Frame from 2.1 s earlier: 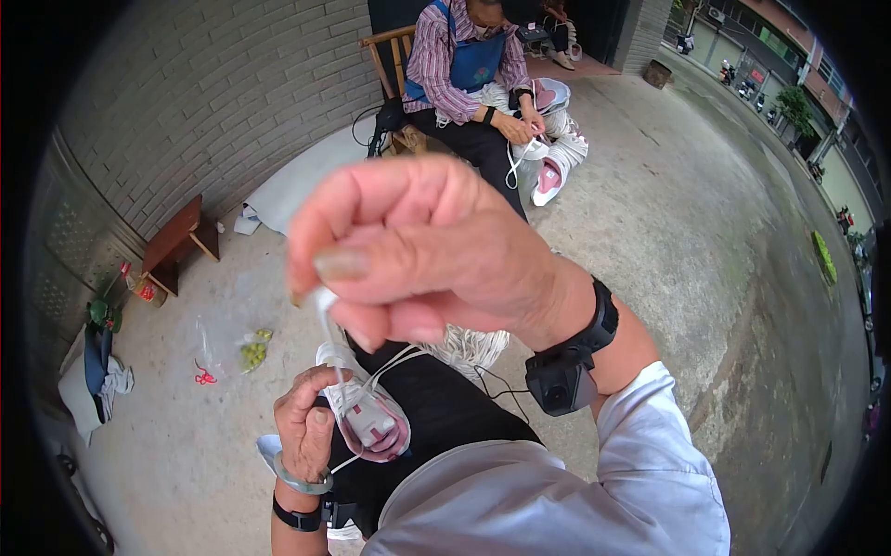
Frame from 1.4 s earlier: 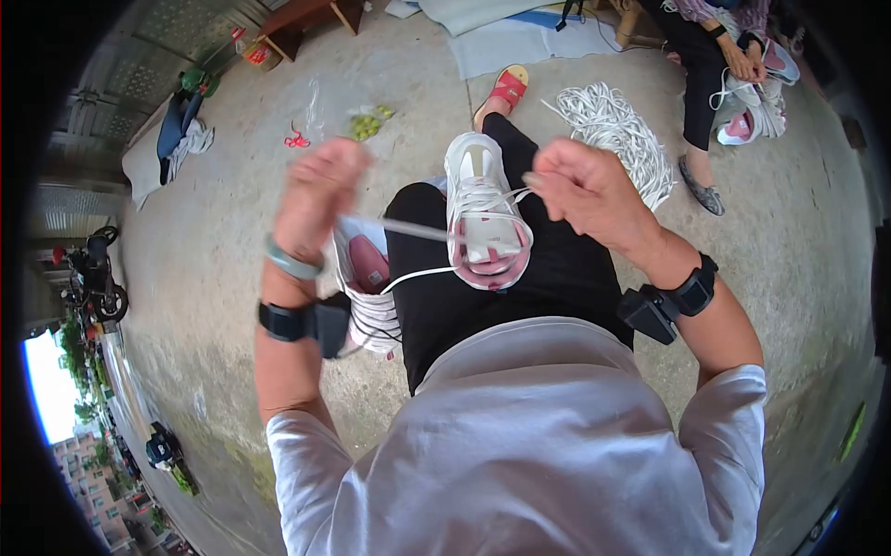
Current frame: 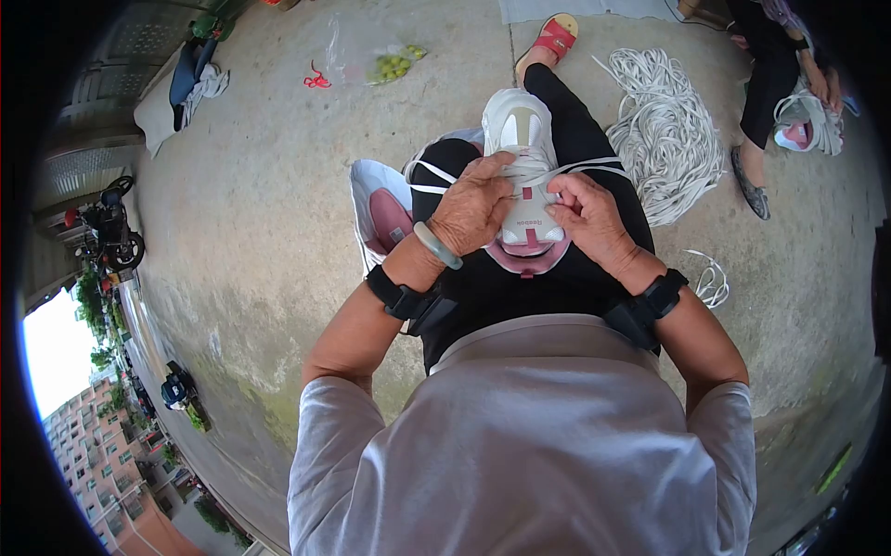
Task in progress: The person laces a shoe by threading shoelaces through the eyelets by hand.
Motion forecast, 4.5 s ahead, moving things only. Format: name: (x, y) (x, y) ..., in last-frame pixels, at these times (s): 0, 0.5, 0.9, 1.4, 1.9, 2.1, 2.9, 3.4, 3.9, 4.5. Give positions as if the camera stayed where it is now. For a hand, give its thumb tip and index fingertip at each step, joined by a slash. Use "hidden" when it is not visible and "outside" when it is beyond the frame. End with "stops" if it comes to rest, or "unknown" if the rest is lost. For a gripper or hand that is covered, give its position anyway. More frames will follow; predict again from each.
white shoelace: (529, 171) (527, 174) (534, 186) (528, 186) (551, 188) (563, 183) (573, 171) (516, 182) (522, 177) (512, 193)
left hand: (507, 207)/(512, 200) (517, 198)/(520, 187) (510, 211)/(506, 197) (469, 215)/(469, 207) (517, 196)/(517, 180) (546, 196)/(548, 188) (561, 198)/(558, 184) (311, 267)/(306, 260) (477, 204)/(474, 184) (372, 263)/(367, 271)
right hand: (553, 210)/(553, 191) (541, 197)/(542, 188) (630, 207)/(631, 203) (595, 205)/(586, 185) (685, 253)/(686, 250) (598, 232)/(610, 183) (570, 209)/(558, 181) (558, 217)/(560, 182) (570, 174)/(569, 143) (575, 187)/(575, 177)

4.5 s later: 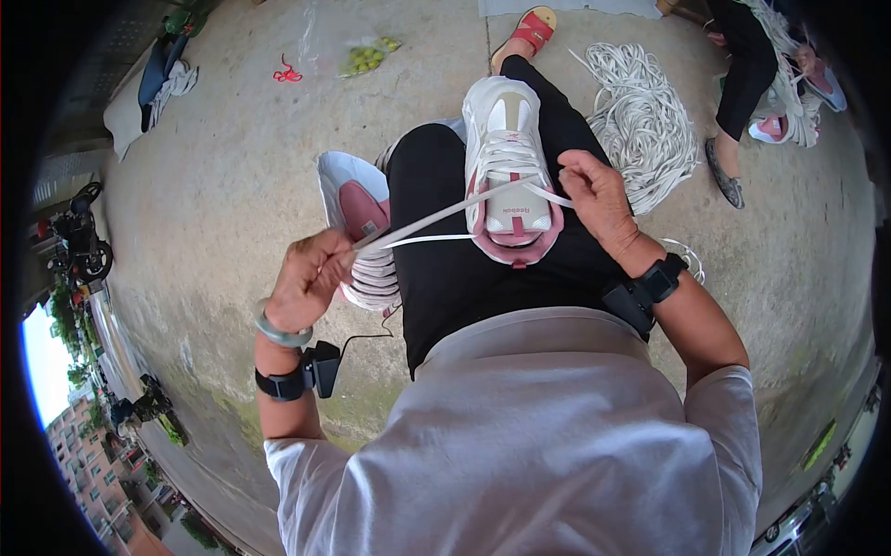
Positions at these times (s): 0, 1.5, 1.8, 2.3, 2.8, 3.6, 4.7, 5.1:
white and pink sneaker upper: (510, 174) (500, 164) (508, 147) (494, 188) (510, 167) stops
white shoelace: (504, 178) (553, 161) (543, 158) (526, 154) (509, 150) (509, 156) (518, 161) (518, 173)
left hand: (355, 255)/(350, 264) (577, 203)/(574, 200) (580, 171)/(576, 173) (509, 208)/(499, 203) (492, 190)/(497, 176) (488, 199)/(500, 180) (498, 186)/(495, 176) (323, 213)/(316, 205)

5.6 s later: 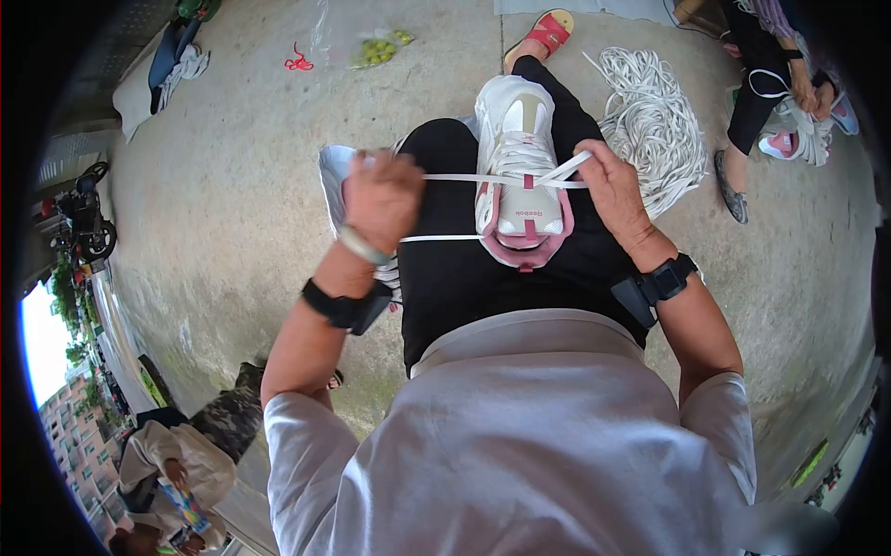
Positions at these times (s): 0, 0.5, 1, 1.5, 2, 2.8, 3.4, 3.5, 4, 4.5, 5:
white shoelace: (523, 174) (527, 176) (538, 177) (521, 173) (528, 177) (537, 160) (524, 165) (528, 167) (522, 168) stops
left hand: (414, 187)/(411, 181) (290, 230)/(294, 224) (184, 238)/(188, 243) (388, 236)/(382, 248) (535, 226)/(556, 209) (525, 217)/(536, 183) (313, 166)/(310, 180) (386, 188)/(385, 192) (460, 173)/(454, 170) (465, 177)/(464, 185) (461, 176)/(465, 188)
right hand: (584, 154)/(582, 150) (653, 204)/(655, 201) (815, 220)/(813, 202) (671, 199)/(666, 199) (578, 176)/(573, 170) (550, 172)/(560, 169) (548, 182)/(556, 186) (546, 177)/(563, 186) (540, 180)/(551, 186) (761, 122)/(755, 121) unknown

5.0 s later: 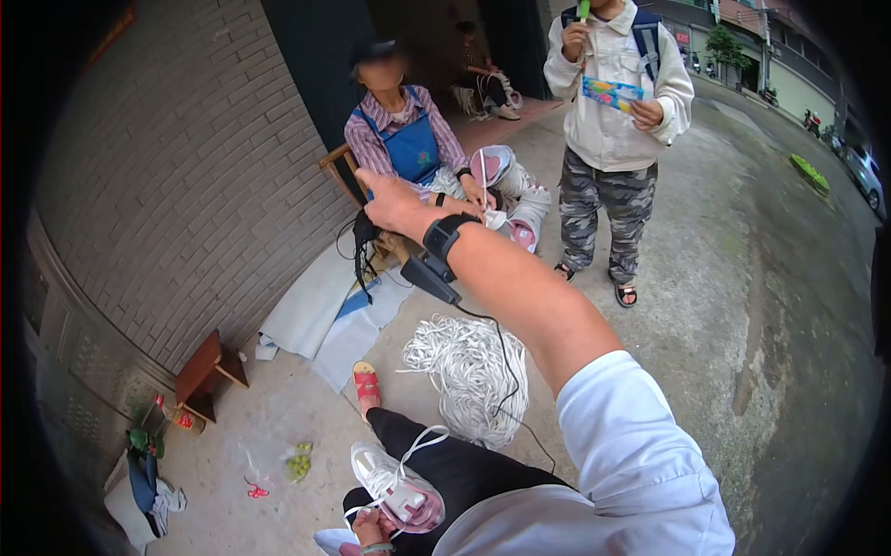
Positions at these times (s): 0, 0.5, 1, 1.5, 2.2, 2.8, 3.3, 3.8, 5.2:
left hand: (371, 508)/(378, 511) (372, 509)/(378, 511) (371, 504)/(380, 512) (374, 503)/(377, 507) (376, 499)/(378, 504) (396, 512)/(379, 503) (358, 500)/(344, 484) (372, 509)/(366, 492) (350, 498)/(358, 494)
right hand: (372, 204)/(363, 175) (379, 226)/(369, 198) (396, 448)/(393, 448) (391, 501)/(391, 499) (387, 501)/(386, 500) (418, 475)/(425, 472) (452, 454)/(437, 446) (420, 480)/(415, 475) (442, 454)/(445, 455)

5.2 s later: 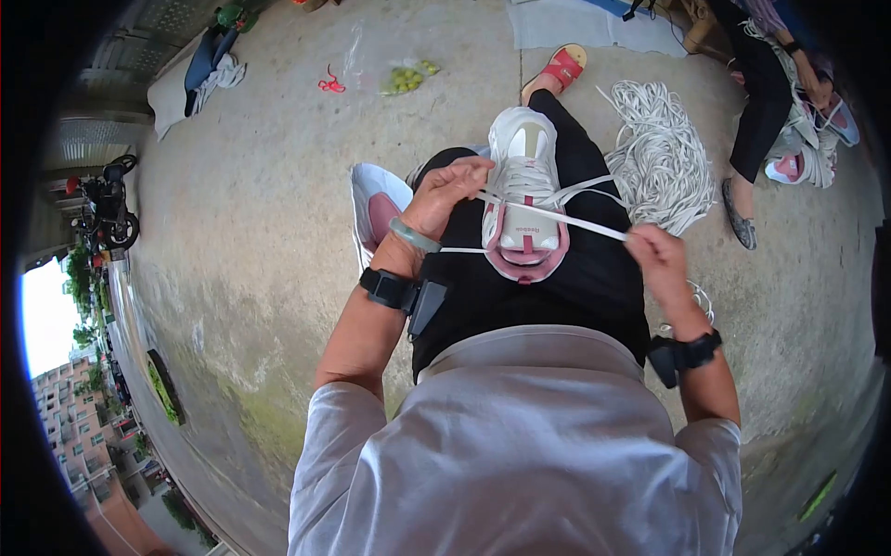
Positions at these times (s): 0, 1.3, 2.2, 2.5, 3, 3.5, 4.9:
white shoelace: (526, 197) (575, 192) (527, 203) (526, 193) stops
left hand: (478, 176)/(490, 177) (555, 218)/(552, 212) (497, 228)/(486, 212) (475, 248)/(468, 249) (445, 255)/(441, 257) (421, 223)/(425, 211) (471, 262)/(470, 269)
right hand: (628, 240)/(628, 243) (563, 225)/(557, 195) (566, 201)/(565, 201) (558, 215)/(560, 203) (551, 226)/(549, 203) (573, 240)/(578, 226) (589, 245)/(589, 257)

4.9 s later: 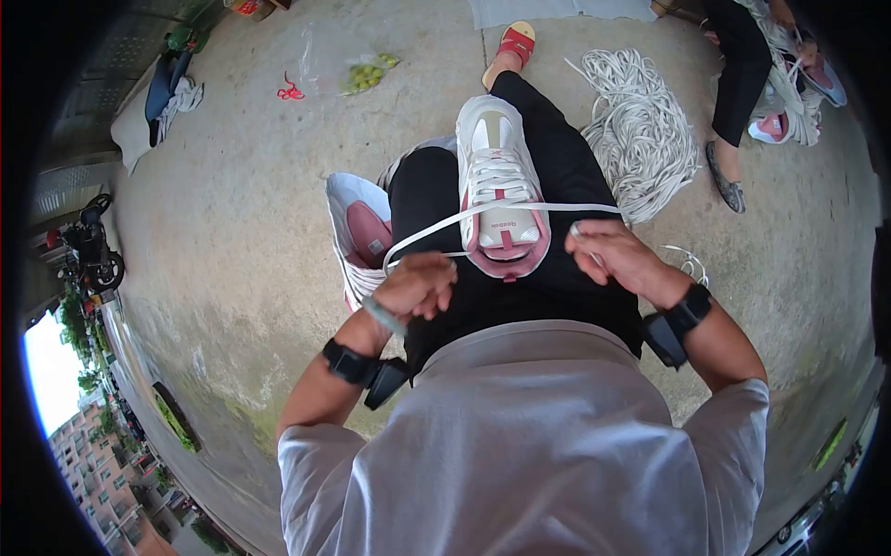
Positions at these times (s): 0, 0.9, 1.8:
white shoelace: (500, 196) (504, 175) (504, 174)
left hand: (452, 272)/(453, 280) (454, 201)/(459, 205) unknown
right hand: (574, 241)/(576, 254) (552, 184)/(549, 180) (549, 191)/(554, 188)

